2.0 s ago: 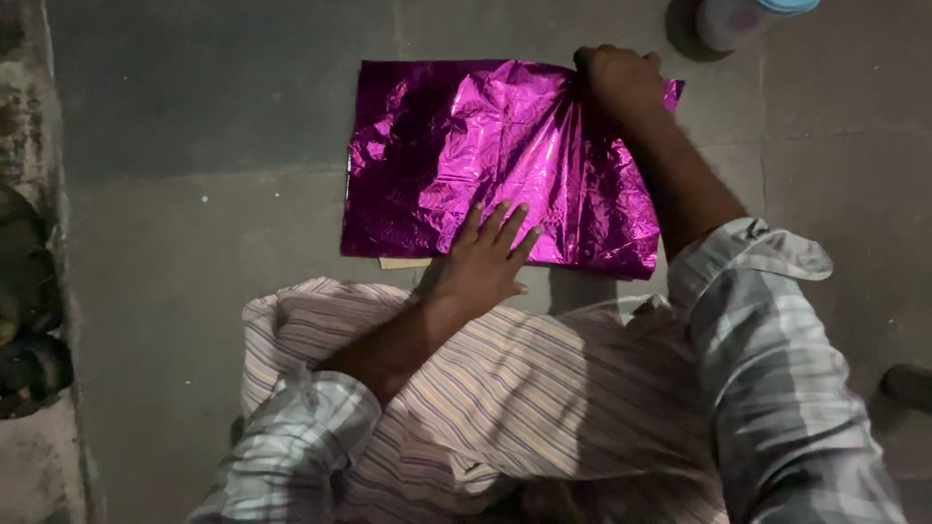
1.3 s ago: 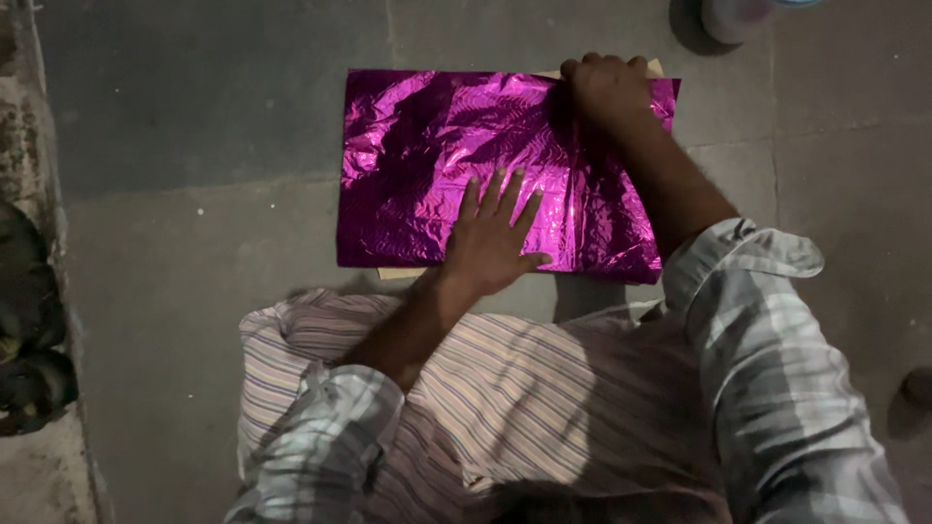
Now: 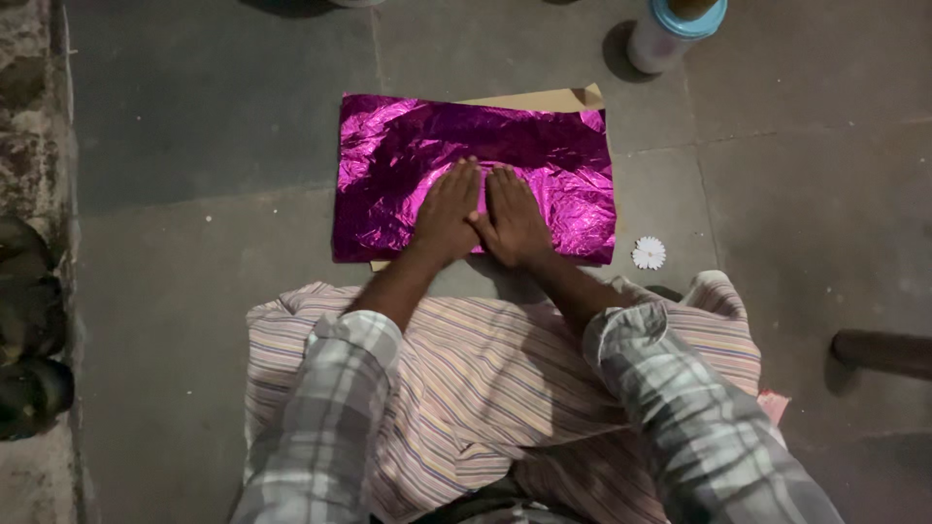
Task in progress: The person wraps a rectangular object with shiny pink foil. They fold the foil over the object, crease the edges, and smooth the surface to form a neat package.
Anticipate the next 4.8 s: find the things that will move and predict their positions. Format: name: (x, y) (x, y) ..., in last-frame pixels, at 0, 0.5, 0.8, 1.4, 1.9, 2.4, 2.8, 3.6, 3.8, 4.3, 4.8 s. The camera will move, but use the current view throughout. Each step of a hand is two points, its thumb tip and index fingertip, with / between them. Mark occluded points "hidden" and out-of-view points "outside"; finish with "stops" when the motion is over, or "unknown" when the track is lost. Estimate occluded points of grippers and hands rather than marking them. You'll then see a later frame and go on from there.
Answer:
left hand: (482, 207)/(477, 161) (474, 203)/(469, 164) (480, 211)/(471, 165) (478, 219)/(462, 168) (477, 220)/(457, 171) (360, 164)/(352, 181) (358, 169)/(362, 176) (504, 229)/(490, 178) (502, 217)/(481, 168) (503, 211)/(479, 167) (481, 197)/(477, 180)
right hand: (470, 215)/(493, 171) (474, 203)/(488, 170) (481, 202)/(496, 169) (474, 201)/(502, 181) (472, 200)/(505, 175) (475, 203)/(509, 182) (479, 200)/(509, 171) (489, 197)/(504, 166) (489, 193)/(502, 167) (489, 188)/(498, 160) (474, 189)/(482, 175)

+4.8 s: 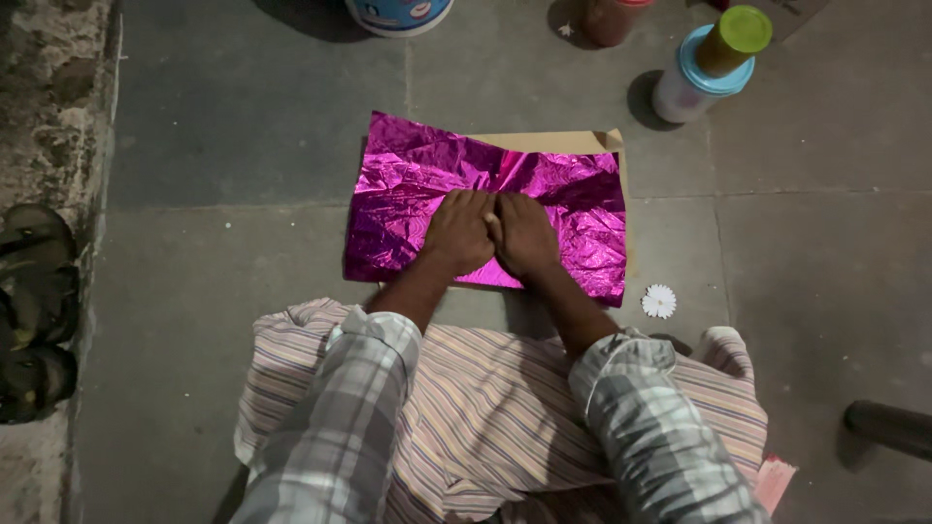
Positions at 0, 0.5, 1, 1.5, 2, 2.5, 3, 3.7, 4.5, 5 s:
shiny pink foil package: (489, 215) (488, 218) (496, 215) (490, 210) (491, 208) (489, 208) (485, 205) (487, 205) (478, 238) (483, 226)
left hand: (493, 223)/(490, 206) (491, 232)/(474, 202) (409, 159)/(386, 159) (490, 273)/(484, 276) (496, 264)/(500, 261) (494, 263)/(491, 269) (489, 254)/(479, 262) (492, 240)/(490, 234) (448, 306)/(485, 257) (454, 295)/(479, 246)
right hand: (486, 216)/(496, 202) (488, 220)/(512, 208) (486, 219)/(515, 205) (486, 211)/(504, 181) (486, 214)/(503, 184) (481, 219)/(509, 181) (480, 208)/(509, 180) (489, 198)/(529, 173) (542, 289)/(531, 246) (532, 323)/(533, 289)

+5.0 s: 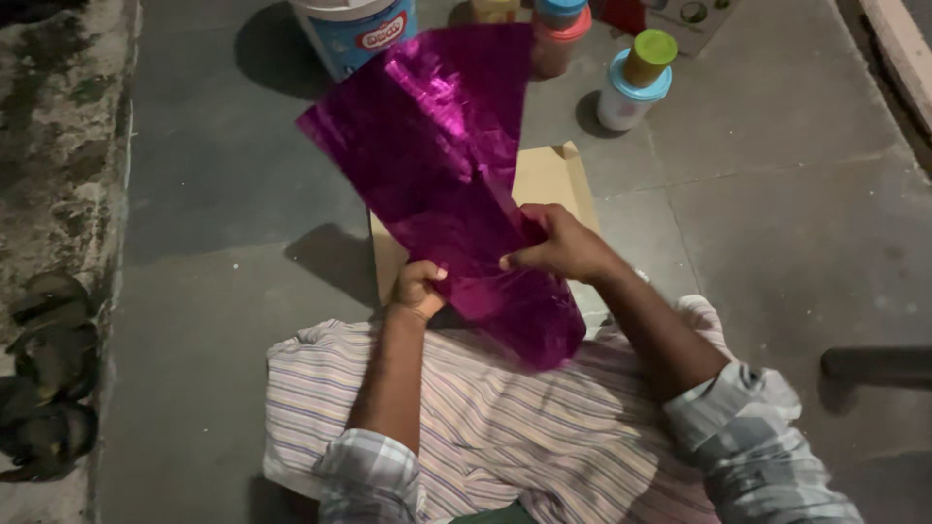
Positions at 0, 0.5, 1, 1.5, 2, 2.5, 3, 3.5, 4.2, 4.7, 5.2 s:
shiny pink foil package: (456, 204) (499, 207) (500, 211) (496, 211) (495, 209) (496, 212) (497, 211) (494, 212) (487, 212) stops
left hand: (439, 271)/(456, 232) (393, 247)/(345, 230) (400, 246)/(397, 246) (391, 229)/(390, 244) (353, 226)/(361, 243) (387, 240)/(375, 232) (387, 236)/(380, 241) (382, 238)/(376, 244) (476, 230)/(474, 202) (471, 230)/(470, 200) (471, 220)/(468, 201)
right hand: (502, 266)/(500, 242) (518, 223)/(510, 201) (510, 239)/(509, 222) (500, 259)/(508, 226) (496, 240)/(505, 213) (494, 241)/(506, 214) (491, 237)/(503, 205) (512, 225)/(501, 206) (504, 220)/(497, 205) (500, 217)/(500, 194) (499, 214)/(502, 190)

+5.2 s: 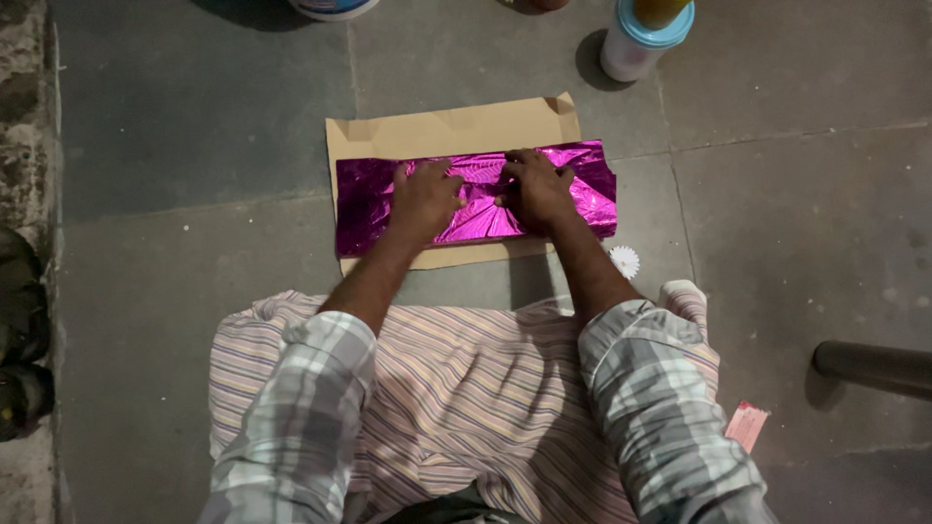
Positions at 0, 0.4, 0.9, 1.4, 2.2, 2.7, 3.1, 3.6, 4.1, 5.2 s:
left hand: (463, 209)/(461, 184) (486, 193)/(479, 160) (481, 187)/(483, 168) (476, 196)/(474, 194) (484, 204)/(482, 197) (522, 224)/(498, 170) (524, 218)/(527, 178) (522, 219)/(521, 182) (522, 222)/(504, 173) (455, 217)/(448, 196)
right hand: (496, 203)/(502, 172) (497, 202)/(501, 179) (505, 189)/(503, 177) (508, 183)/(501, 170) (509, 183)/(505, 165) (509, 174)/(504, 155) (581, 193)/(575, 161) (539, 198)/(530, 169) (528, 209)/(522, 179) (517, 211)/(519, 189)

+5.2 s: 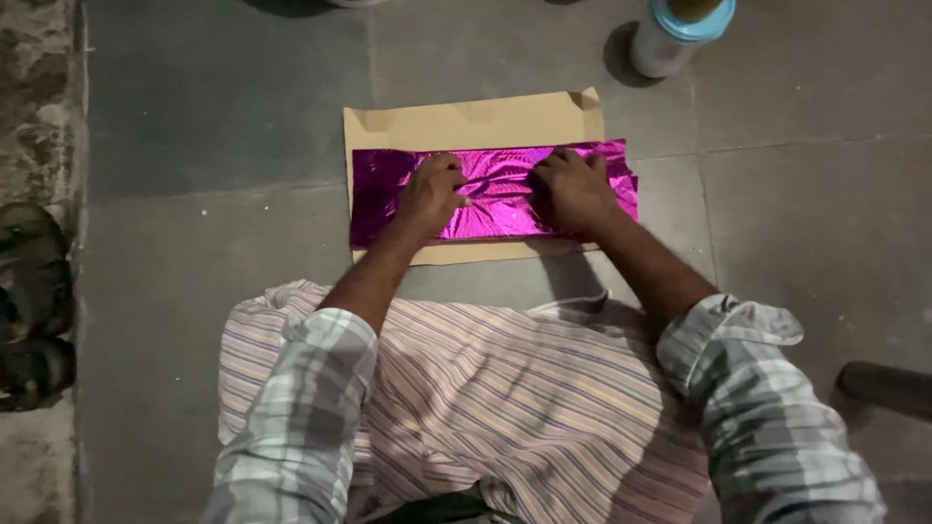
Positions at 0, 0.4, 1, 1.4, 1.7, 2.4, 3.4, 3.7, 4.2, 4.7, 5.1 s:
left hand: (470, 205)/(464, 184) (464, 183)/(457, 188) (461, 184)/(454, 188) (461, 188)/(456, 180) (457, 184)/(455, 184) (459, 188)/(454, 192) (462, 182)/(449, 182) (447, 176)/(449, 178) (452, 187)/(427, 152) (524, 230)/(495, 173) (502, 221)/(491, 175)
right hand: (533, 202)/(536, 179) (530, 206)/(530, 192) (521, 199)/(524, 189) (532, 196)/(530, 186) (520, 195)/(525, 184) (529, 200)/(524, 186) (536, 194)/(531, 172) (537, 192)/(530, 166) (533, 186)/(560, 148) (530, 184)/(560, 129) (495, 172)/(505, 131)

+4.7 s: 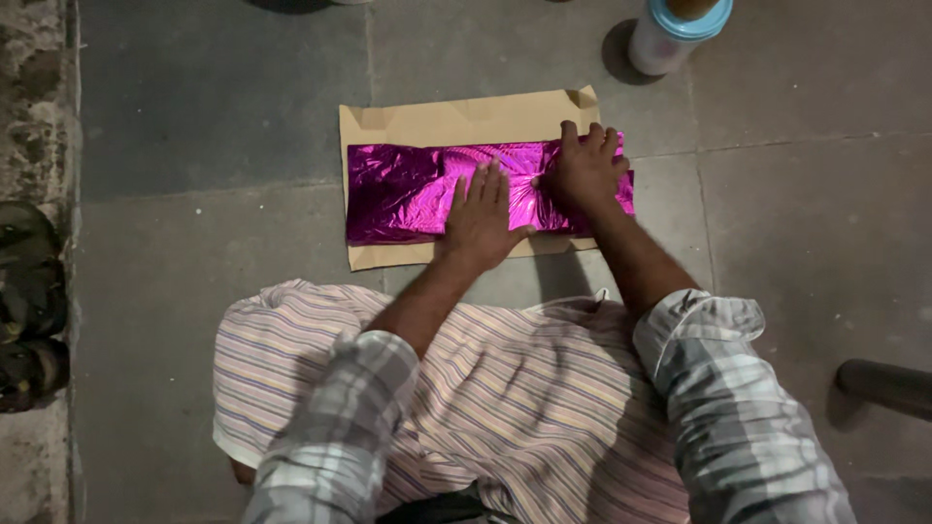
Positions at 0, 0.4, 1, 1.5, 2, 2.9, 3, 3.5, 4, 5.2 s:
left hand: (531, 230)/(501, 173) (509, 221)/(498, 174) (523, 231)/(505, 169) (473, 215)/(448, 165) (378, 201)/(361, 202) (371, 202)/(368, 202) (368, 199)/(368, 201) (378, 197)/(365, 184) (380, 194)/(376, 193) (489, 213)/(451, 164)
right hand: (537, 183)/(567, 127) (503, 172)/(512, 130) (466, 196)/(487, 151) (469, 193)/(482, 154) (467, 203)/(483, 156) stops

